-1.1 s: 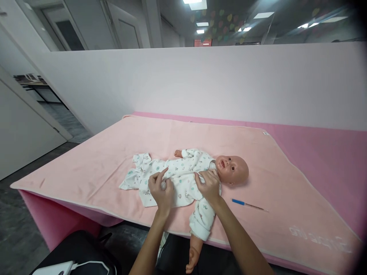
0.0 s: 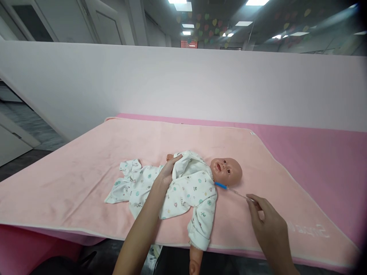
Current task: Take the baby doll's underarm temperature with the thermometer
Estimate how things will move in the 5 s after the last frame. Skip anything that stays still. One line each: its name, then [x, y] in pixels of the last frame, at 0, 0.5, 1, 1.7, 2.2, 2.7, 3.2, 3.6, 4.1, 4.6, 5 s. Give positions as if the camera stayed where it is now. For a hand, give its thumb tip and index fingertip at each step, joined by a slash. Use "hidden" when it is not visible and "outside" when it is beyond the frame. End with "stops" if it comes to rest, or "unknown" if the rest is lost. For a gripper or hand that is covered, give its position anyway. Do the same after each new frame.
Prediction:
left hand: [183, 156]/[187, 159] [185, 160]/[189, 158] [169, 169]/[176, 159] [188, 158]/[183, 157] [188, 159]/[181, 166] [187, 160]/[180, 164] [187, 159]/[180, 165] [187, 160]/[181, 164] [187, 159]/[180, 164] [187, 160]/[180, 164] [186, 159]/[183, 158]
right hand: [250, 202]/[246, 199] [200, 159]/[196, 157] [200, 160]/[198, 162] [219, 168]/[215, 167] [237, 160]/[232, 157] [236, 162]/[225, 162] [235, 163]/[226, 162] [235, 163]/[227, 163] [233, 168]/[233, 157] [235, 165]/[233, 156] [240, 160]/[228, 159]

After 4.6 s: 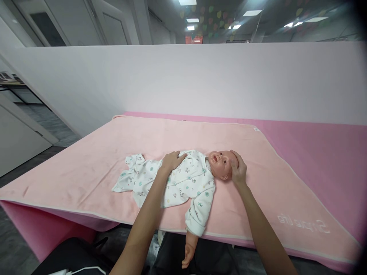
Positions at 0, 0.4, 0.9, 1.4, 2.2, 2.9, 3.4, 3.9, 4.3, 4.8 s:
glass thermometer with blue end: hidden hidden hidden hidden [209, 158] [249, 204] stops
white patterned baby onesie: [175, 182] [174, 182] [169, 180] [171, 182] [168, 180] stops
left hand: [187, 154]/[181, 159] [185, 154]/[183, 153] [209, 175]/[209, 170] [189, 150]/[191, 148] [207, 175]/[210, 172] [203, 166]/[206, 167] [193, 155]/[194, 153] [195, 158]/[196, 156] [201, 165]/[203, 165] [201, 166]/[202, 162]

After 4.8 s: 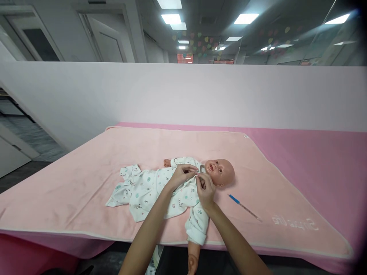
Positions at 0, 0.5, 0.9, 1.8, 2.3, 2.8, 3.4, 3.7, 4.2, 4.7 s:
left hand: [198, 173]/[199, 169] [198, 177]/[200, 173] [196, 174]/[198, 168] [195, 177]/[200, 166] [194, 175]/[199, 169] [190, 168]/[192, 167] [183, 183]/[186, 178] [182, 183]/[185, 182] [184, 187]/[189, 181] [182, 184]/[186, 180]
right hand: [199, 178]/[197, 175] [199, 177]/[198, 174] [198, 177]/[198, 173] [201, 176]/[199, 172] [203, 177]/[199, 175] [198, 178]/[199, 173] [192, 183]/[191, 179] [191, 182]/[188, 176] [191, 185]/[186, 181] [192, 183]/[188, 177]

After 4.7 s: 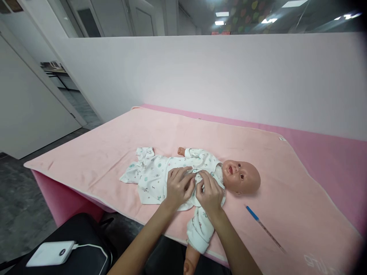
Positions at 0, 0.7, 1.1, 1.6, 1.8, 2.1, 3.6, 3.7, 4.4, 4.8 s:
left hand: [192, 180]/[197, 176] [177, 178]/[174, 187] [194, 181]/[197, 175] [191, 179]/[197, 173] [193, 179]/[197, 173] [192, 178]/[198, 175] [179, 184]/[179, 176] [180, 184]/[181, 175] [181, 183]/[184, 179] [181, 183]/[182, 180]
right hand: [203, 181]/[200, 173] [200, 181]/[197, 177] [199, 179]/[197, 175] [199, 179]/[196, 175] [199, 179]/[197, 174] [199, 179]/[197, 175] [184, 184]/[184, 181] [185, 184]/[186, 183] [188, 181]/[187, 182] [187, 183]/[185, 179]

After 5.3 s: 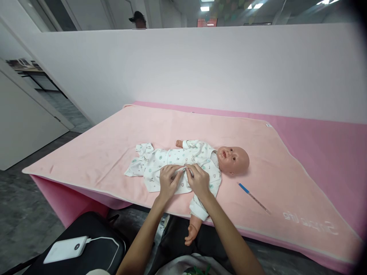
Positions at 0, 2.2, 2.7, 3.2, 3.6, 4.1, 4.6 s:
glass thermometer with blue end: [253, 197] [254, 201] [243, 193] [248, 206] [245, 195] [252, 198] [252, 198]
right hand: [188, 169]/[185, 166] [270, 203]/[271, 207] [261, 181]/[262, 199] [262, 184]/[264, 202] [261, 187]/[259, 200] [247, 183]/[244, 180] [212, 165]/[207, 160]

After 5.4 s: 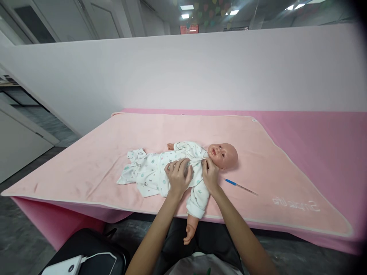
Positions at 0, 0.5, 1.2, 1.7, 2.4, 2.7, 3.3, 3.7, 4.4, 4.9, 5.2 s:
left hand: [191, 167]/[191, 161] [188, 167]/[189, 164] [186, 167]/[187, 164] [185, 166]/[186, 165] [186, 167]/[187, 167] [185, 167]/[186, 165] [176, 172]/[177, 167] [174, 175]/[177, 172] [174, 173]/[176, 171] [168, 172]/[171, 169] [185, 157]/[187, 154]
right hand: [205, 160]/[201, 164] [206, 163]/[201, 155] [191, 166]/[186, 162] [190, 165]/[189, 161] [190, 165]/[188, 164] [190, 167]/[188, 165] [193, 165]/[189, 162] [180, 176]/[173, 169] [179, 172]/[177, 170] [188, 172]/[182, 167] [243, 187]/[243, 180]

